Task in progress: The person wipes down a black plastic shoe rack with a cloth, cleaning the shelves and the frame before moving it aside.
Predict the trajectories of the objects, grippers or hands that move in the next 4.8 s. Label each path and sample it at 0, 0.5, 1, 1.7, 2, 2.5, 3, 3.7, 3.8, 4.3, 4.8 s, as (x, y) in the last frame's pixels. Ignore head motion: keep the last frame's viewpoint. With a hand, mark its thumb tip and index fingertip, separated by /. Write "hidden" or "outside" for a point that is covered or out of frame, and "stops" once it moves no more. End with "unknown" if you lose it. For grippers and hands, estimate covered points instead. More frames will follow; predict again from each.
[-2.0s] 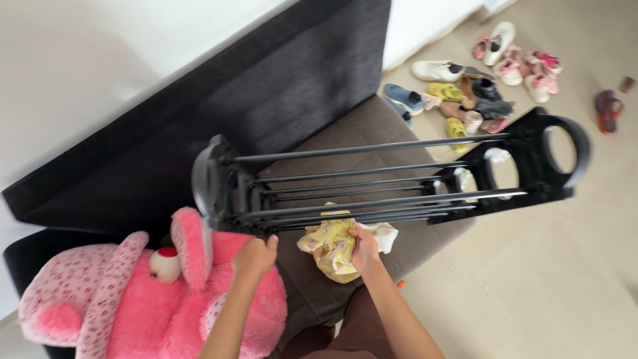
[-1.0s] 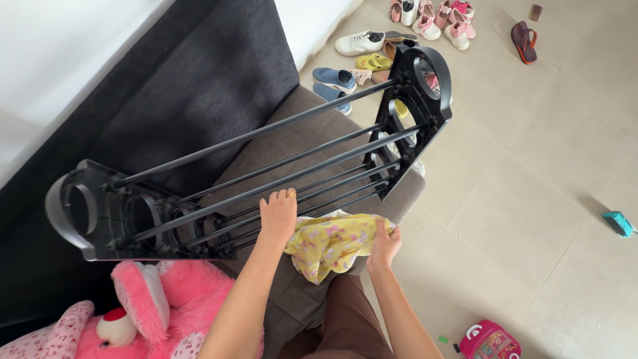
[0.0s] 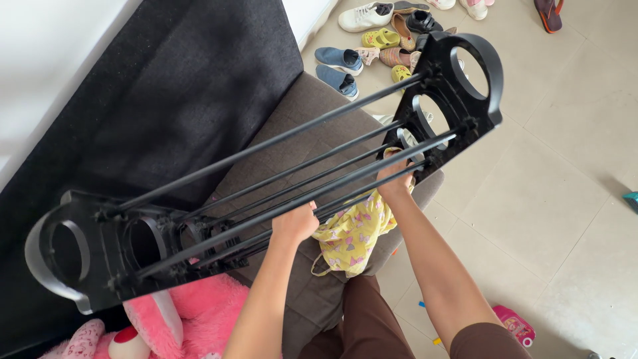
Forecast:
black plastic shoe rack: (284, 189) (290, 187) (295, 197) (290, 197) (293, 199) (290, 195) (299, 200) (279, 184) (278, 186) (278, 181) (287, 181)
yellow patterned cloth: (351, 231) (356, 233) (355, 235) (356, 232) (361, 229) (358, 231) (359, 229) (360, 240) (360, 243) (354, 241) (350, 241)
left hand: (308, 214)/(313, 206) (309, 200)/(312, 201) (313, 212)/(312, 214) (309, 215)/(308, 217) (309, 213)/(309, 217) (310, 212)/(308, 217) (315, 210)/(314, 216) (298, 206)/(299, 209) (296, 206)/(298, 210) (298, 204)/(300, 208) (296, 207)/(301, 206)
right hand: (383, 172)/(391, 153) (386, 177)/(393, 169) (386, 185)/(403, 176) (387, 171)/(388, 147) (378, 164)/(383, 150) (383, 175)/(398, 154) (385, 188)/(394, 185) (391, 223)/(391, 210) (388, 221)/(393, 199) (380, 192)/(402, 173) (372, 173)/(392, 153)

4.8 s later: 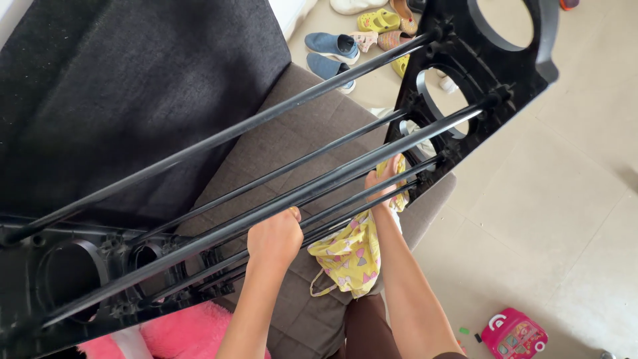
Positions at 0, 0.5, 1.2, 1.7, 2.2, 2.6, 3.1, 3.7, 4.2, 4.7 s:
black plastic shoe rack: (279, 189) (278, 188) (265, 177) (270, 181) (272, 185) (287, 202) (286, 214) (294, 212) (290, 214) (287, 224)
yellow patterned cloth: (353, 249) (358, 249) (357, 254) (349, 255) (349, 252) (351, 255) (373, 268) (381, 206) (316, 250) (335, 251)
left hand: (291, 220)/(296, 217) (292, 218)/(296, 219) (284, 213)/(292, 209) (290, 216)/(298, 208) (317, 222)/(306, 215) (302, 242)/(284, 230) (284, 263)/(285, 256) (226, 287)/(207, 278) (226, 288)/(207, 271) (220, 286)/(203, 267)
right hand: (375, 173)/(397, 150) (389, 190)/(399, 169) (386, 225)/(390, 199) (361, 253)/(356, 220) (373, 238)/(369, 227) (391, 290)/(391, 264) (412, 260)/(410, 247) (381, 179)/(397, 163) (269, 270)/(257, 248) (360, 229)/(352, 207)

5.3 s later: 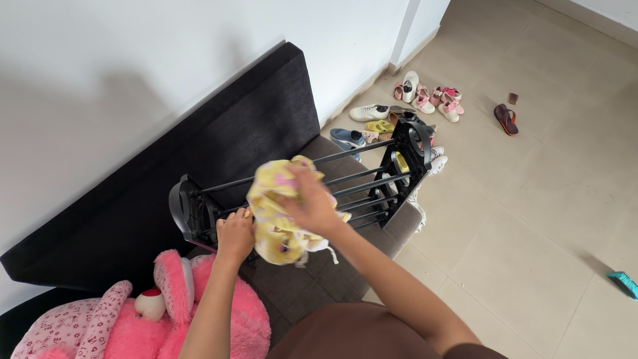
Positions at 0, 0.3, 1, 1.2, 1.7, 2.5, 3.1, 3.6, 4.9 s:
black plastic shoe rack: (311, 194) (308, 191) (303, 191) (303, 190) (304, 186) (307, 189) (309, 200) (301, 208) (310, 214)
yellow patterned cloth: (284, 211) (289, 221) (375, 194) (363, 232) (362, 236) (272, 274) (319, 269) (356, 262) (405, 283)
left hand: (253, 226)/(253, 216) (246, 222)/(249, 213) (238, 214)/(247, 205) (244, 207)/(246, 204) (246, 201)/(242, 203) (251, 212)/(249, 205) (253, 226)/(254, 219) (285, 226)/(283, 207) (286, 238)/(267, 214)
right hand: (280, 199)/(287, 167) (276, 220)/(265, 199) (377, 211)/(381, 188) (379, 239)/(394, 217) (375, 218)/(392, 210) (266, 265)/(268, 249) (337, 229)/(318, 231) (359, 240)/(354, 231) (403, 182)/(404, 170)

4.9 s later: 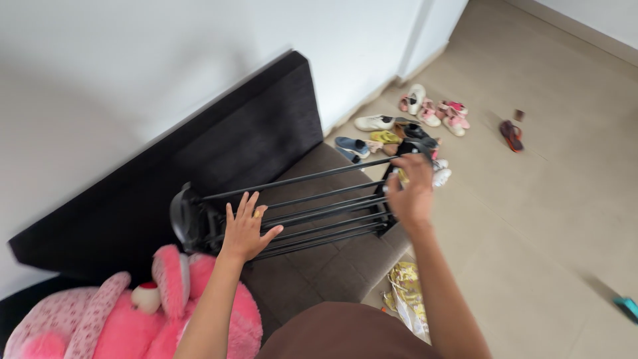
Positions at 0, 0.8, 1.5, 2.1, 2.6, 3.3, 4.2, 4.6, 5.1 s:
black plastic shoe rack: (304, 204) (302, 201) (258, 178) (241, 171) (254, 178) (287, 199) (298, 206) (282, 207) (282, 207)
left hand: (280, 228)/(262, 204) (238, 248)/(227, 199) (213, 238)/(188, 198) (181, 215)/(186, 198) (189, 237)/(201, 219) (217, 264)/(230, 245) (265, 259)/(249, 231) (276, 243)/(270, 223) (336, 226)/(338, 209)
right hand: (395, 176)/(397, 164) (404, 135)/(407, 131) (308, 112)/(321, 82) (304, 138)/(296, 111) (286, 150)/(282, 141) (333, 181)/(327, 174) (331, 206)/(325, 182) (328, 222)/(326, 197) (383, 234)/(384, 213)

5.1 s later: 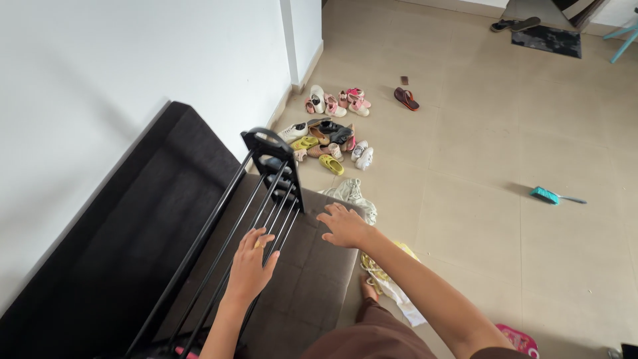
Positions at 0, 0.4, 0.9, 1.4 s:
left hand: (275, 253)/(271, 237) (318, 216)/(314, 204) (346, 188)/(346, 175) (341, 171)/(333, 155)
right hand: (325, 238)/(319, 217) (371, 204)/(365, 188) (416, 173)/(411, 162) (407, 143)/(403, 136)

